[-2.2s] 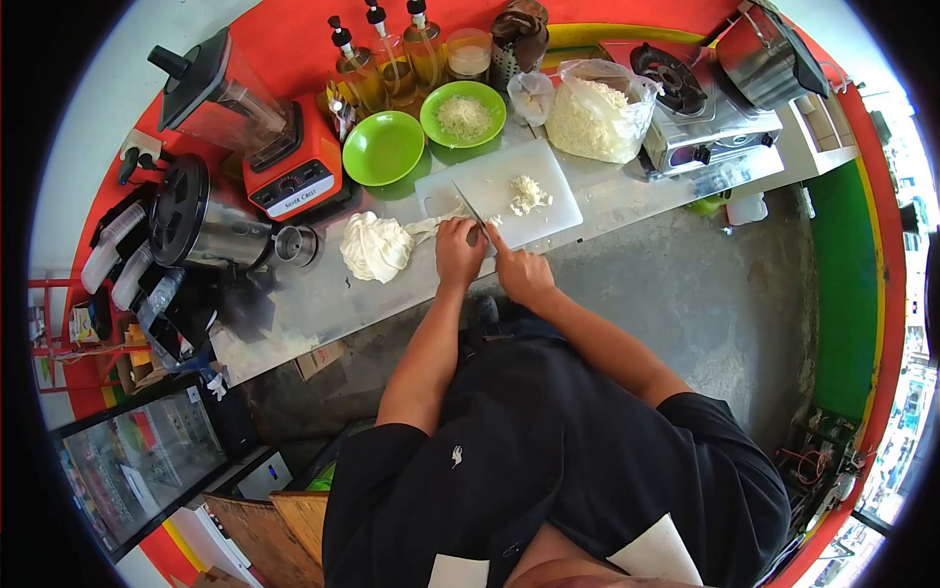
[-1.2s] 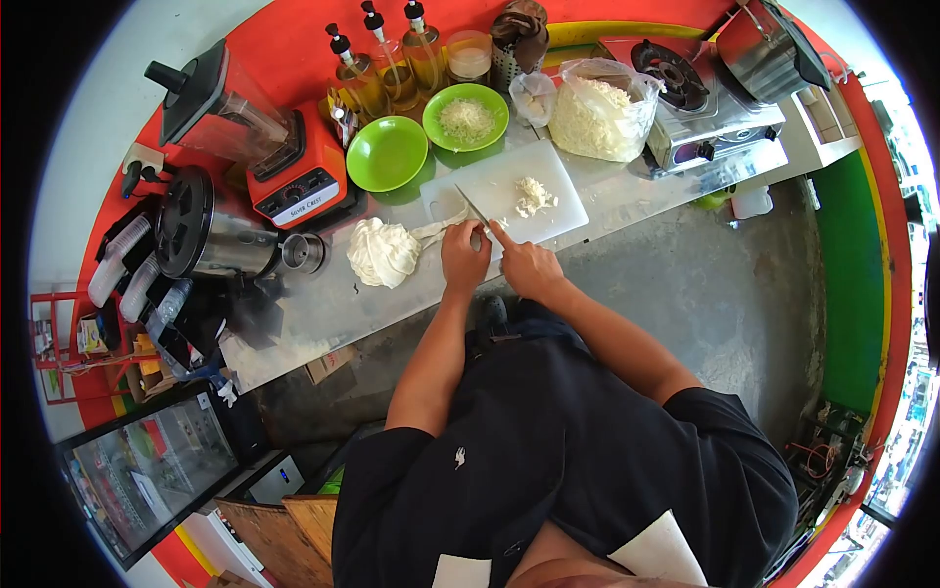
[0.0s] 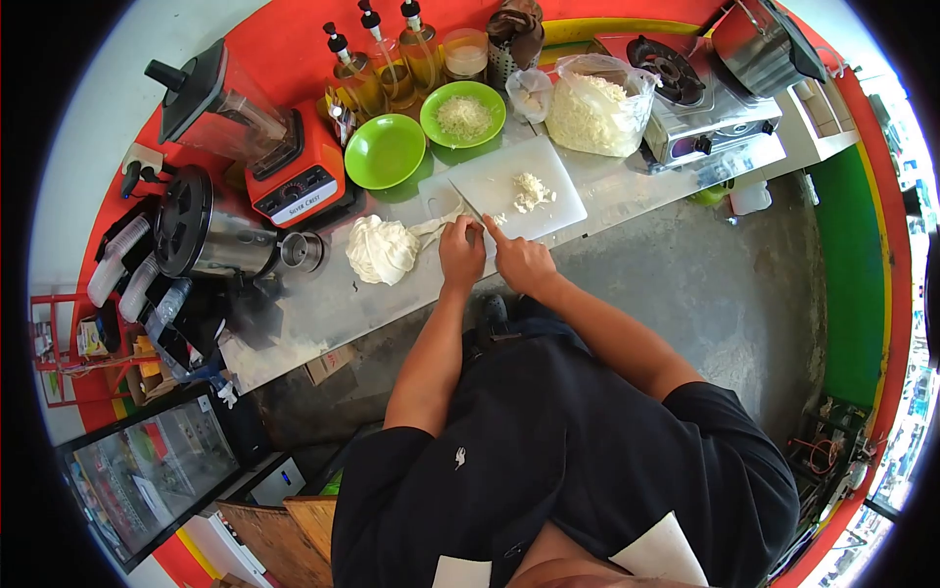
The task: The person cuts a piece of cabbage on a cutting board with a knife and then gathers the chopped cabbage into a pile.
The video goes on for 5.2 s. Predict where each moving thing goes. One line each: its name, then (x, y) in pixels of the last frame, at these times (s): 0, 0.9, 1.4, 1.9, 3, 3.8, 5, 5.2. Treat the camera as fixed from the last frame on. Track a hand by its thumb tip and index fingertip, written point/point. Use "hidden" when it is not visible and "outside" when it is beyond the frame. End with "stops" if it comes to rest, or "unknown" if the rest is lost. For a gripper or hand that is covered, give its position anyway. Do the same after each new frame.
kitchen knife: (472, 207) (496, 212) (496, 231) (501, 230) (500, 215) (496, 211) stops
left hand: (480, 227)/(475, 227) (479, 226)/(475, 224) (467, 225)/(462, 218) (460, 229)/(456, 217) (490, 238)/(496, 224) stops
right hand: (505, 256)/(491, 214) (524, 258)/(518, 221) (528, 272)/(516, 237) (534, 271)/(521, 236) (527, 262)/(517, 224) (526, 264)/(513, 222) (518, 264)/(510, 223) (518, 261)/(509, 219)

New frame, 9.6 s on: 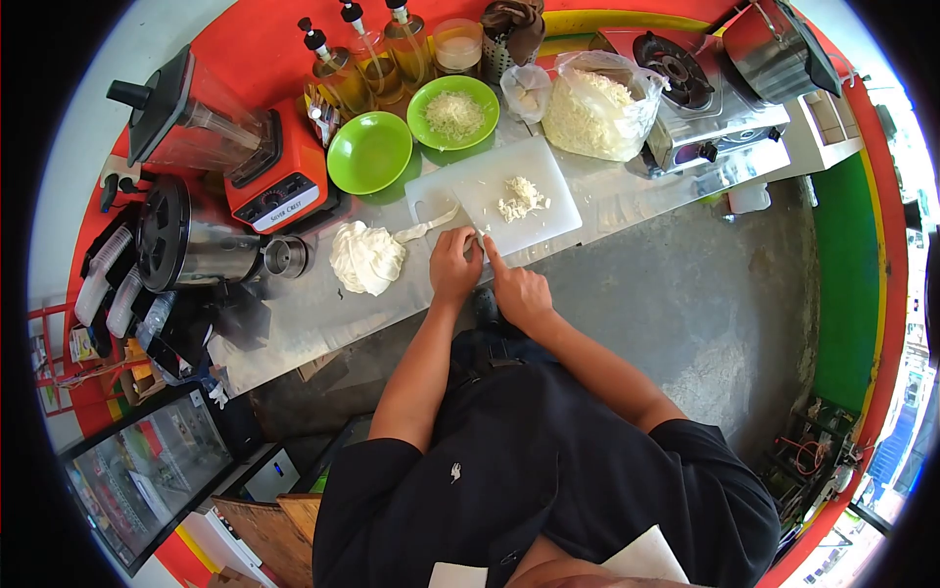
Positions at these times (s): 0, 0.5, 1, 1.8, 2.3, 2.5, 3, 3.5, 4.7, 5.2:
kitchen knife: (476, 228) (476, 231) (473, 227) (475, 232) (473, 232) (481, 223) (502, 232) stops
left hand: (475, 240)/(473, 232) (475, 240)/(474, 232) (474, 240)/(472, 233) (472, 240)/(470, 237) (470, 241)/(469, 238) (474, 238)/(469, 235) (497, 244)/(497, 240) stops
right hand: (501, 280)/(489, 236) (500, 282)/(490, 238) (500, 282)/(488, 239) (502, 289)/(491, 238) (500, 288)/(490, 241) (507, 281)/(499, 234) (527, 272)/(533, 252) (521, 264)/(537, 273) stops

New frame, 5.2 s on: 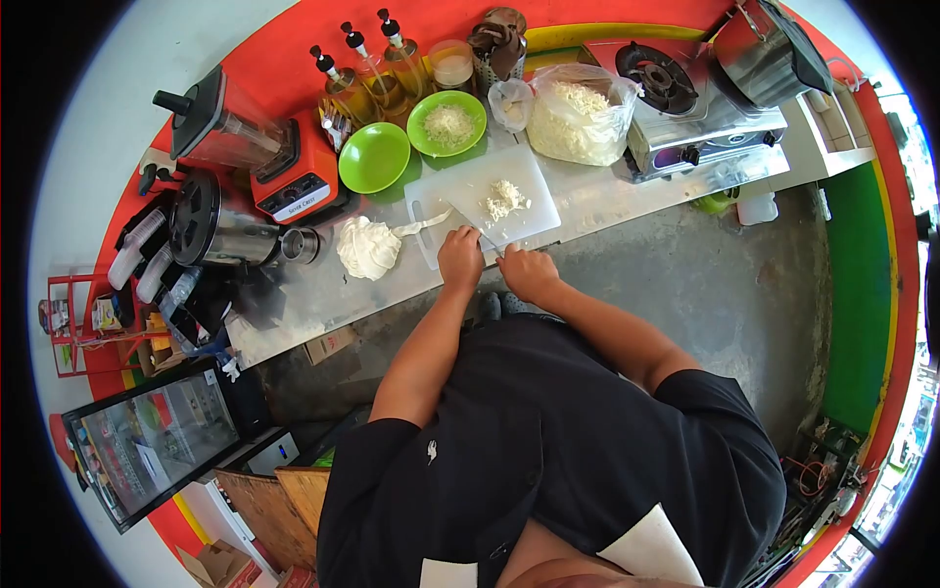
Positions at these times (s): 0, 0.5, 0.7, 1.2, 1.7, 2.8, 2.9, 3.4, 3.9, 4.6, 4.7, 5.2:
kitchen knife: (477, 228) (473, 226) (472, 225) (471, 225) (469, 224) (469, 225) (468, 224) (467, 226) (478, 229) (484, 244) (492, 244) (507, 218)
left hand: (475, 240)/(477, 237) (474, 239)/(477, 238) (475, 238)/(476, 237) (474, 238)/(474, 238) (474, 237)/(474, 237) (473, 238)/(474, 237) (473, 238)/(474, 237) (472, 240)/(473, 237) (472, 238)/(471, 233) (441, 239)/(437, 234) (441, 241)/(437, 236) (467, 235)/(466, 231)
right hand: (497, 262)/(515, 262) (493, 258)/(510, 258) (494, 257)/(509, 257) (492, 256)/(507, 254) (491, 256)/(506, 254) (489, 256)/(504, 254) (490, 256)/(504, 254) (487, 254)/(501, 253) (501, 258)/(516, 254) (521, 267)/(533, 262) (527, 264)/(539, 260) (536, 246)/(549, 245)

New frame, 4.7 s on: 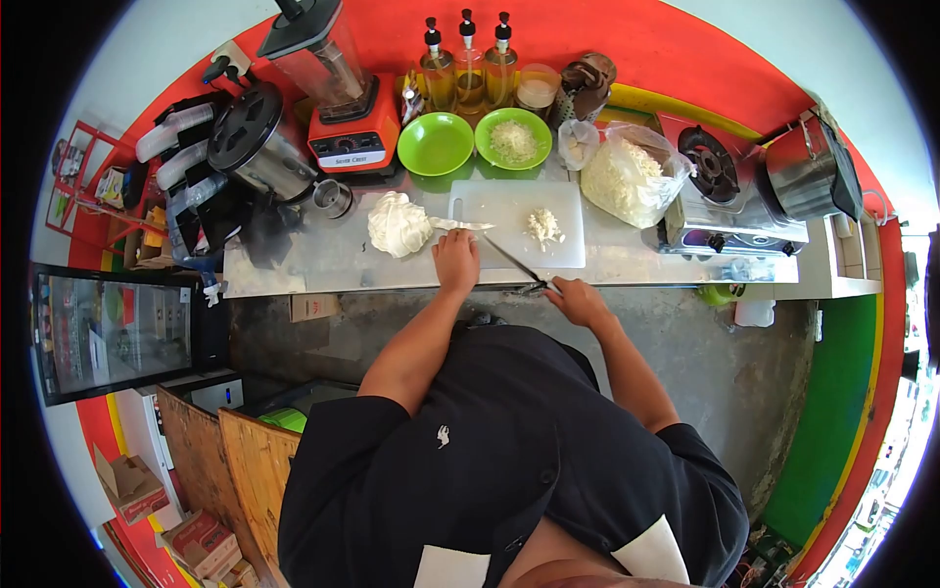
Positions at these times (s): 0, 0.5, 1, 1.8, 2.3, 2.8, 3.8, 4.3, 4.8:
kitchen knife: (519, 263) (541, 243) (537, 233) (529, 230) (527, 227) (523, 227) stops
left hand: (472, 244)/(470, 238) (499, 248)/(499, 243) (520, 233)/(520, 235) stops
right hand: (545, 292)/(556, 292) (560, 278)/(571, 281) (549, 266)/(560, 270) (536, 264)/(549, 267) (530, 261)/(546, 263) (528, 262)/(542, 265) (524, 257)/(537, 260) stops

